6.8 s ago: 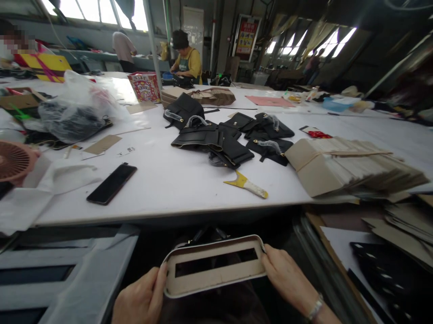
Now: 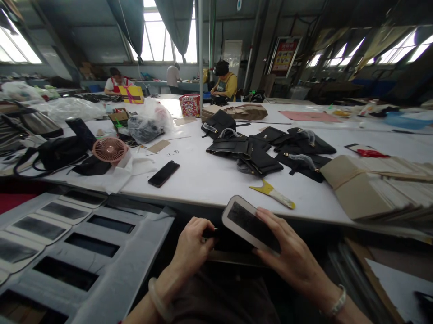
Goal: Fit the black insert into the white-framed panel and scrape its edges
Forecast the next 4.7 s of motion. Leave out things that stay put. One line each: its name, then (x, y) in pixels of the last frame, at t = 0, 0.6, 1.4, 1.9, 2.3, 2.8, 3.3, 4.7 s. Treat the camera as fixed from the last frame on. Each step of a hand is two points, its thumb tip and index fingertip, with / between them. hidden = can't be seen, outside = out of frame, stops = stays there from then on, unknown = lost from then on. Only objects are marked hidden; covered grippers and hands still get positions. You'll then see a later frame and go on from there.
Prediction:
black bag with white-framed base panel: (237, 258) (242, 257) (224, 265) (240, 264) (242, 254) (224, 249) (221, 248) (217, 246)
black insert with white border: (254, 227) (239, 222) (228, 249) (232, 247) (236, 245) (224, 247) (220, 245) (217, 245)
left hand: (212, 238)/(214, 235) (202, 247)/(207, 238) (193, 244)/(197, 233) (203, 241)/(213, 237) (193, 239)/(202, 233) (191, 238)/(204, 236) (191, 236)/(203, 237) (192, 235)/(203, 234)
right hand: (263, 242)/(258, 213) (256, 231)/(243, 209) (248, 266)/(226, 239) (239, 272)/(226, 235) (236, 257)/(224, 234) (239, 253)/(226, 240) (215, 260)/(204, 241) (216, 255)/(205, 242)

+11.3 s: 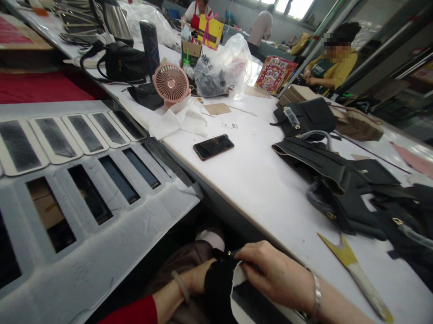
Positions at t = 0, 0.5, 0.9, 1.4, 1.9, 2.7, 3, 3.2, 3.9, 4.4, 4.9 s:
black bag with white-framed base panel: (245, 302) (244, 311) outside outside outside outside outside outside outside outside outside
black insert with white border: (257, 304) (258, 313) outside (273, 320) (270, 310) (265, 310) (260, 308) (265, 313) (275, 323) outside outside
left hand: (230, 288)/(220, 286) (238, 287)/(231, 293) (207, 249)/(207, 243) outside outside outside outside outside outside outside outside
right hand: (249, 267)/(236, 272) (243, 264)/(240, 271) (360, 314)/(338, 296) unknown

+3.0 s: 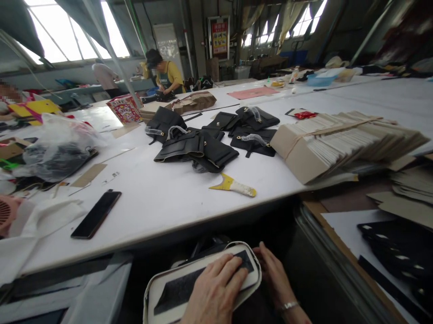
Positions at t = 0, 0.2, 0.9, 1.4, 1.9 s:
black bag with white-framed base panel: (202, 286) (202, 287) (204, 283) (202, 288) (194, 293)
black insert with white border: (202, 283) (205, 282) (209, 280) (211, 280) (205, 284)
left hand: (240, 292)/(250, 271) (243, 293)/(249, 271) (233, 286)/(242, 274) (237, 309)/(238, 298) (225, 306)/(233, 267)
right hand: (260, 243)/(250, 252) (246, 247)/(243, 238) (224, 234)/(225, 245) (199, 259)/(195, 265) (189, 250)/(192, 260)

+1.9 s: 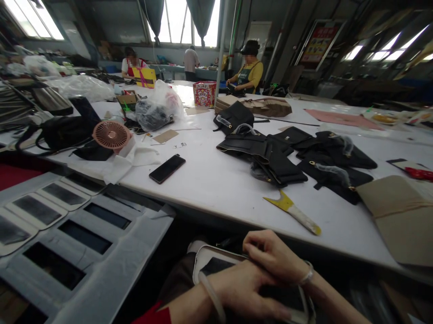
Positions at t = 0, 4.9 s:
left hand: outside/(298, 294) outside/(309, 316)

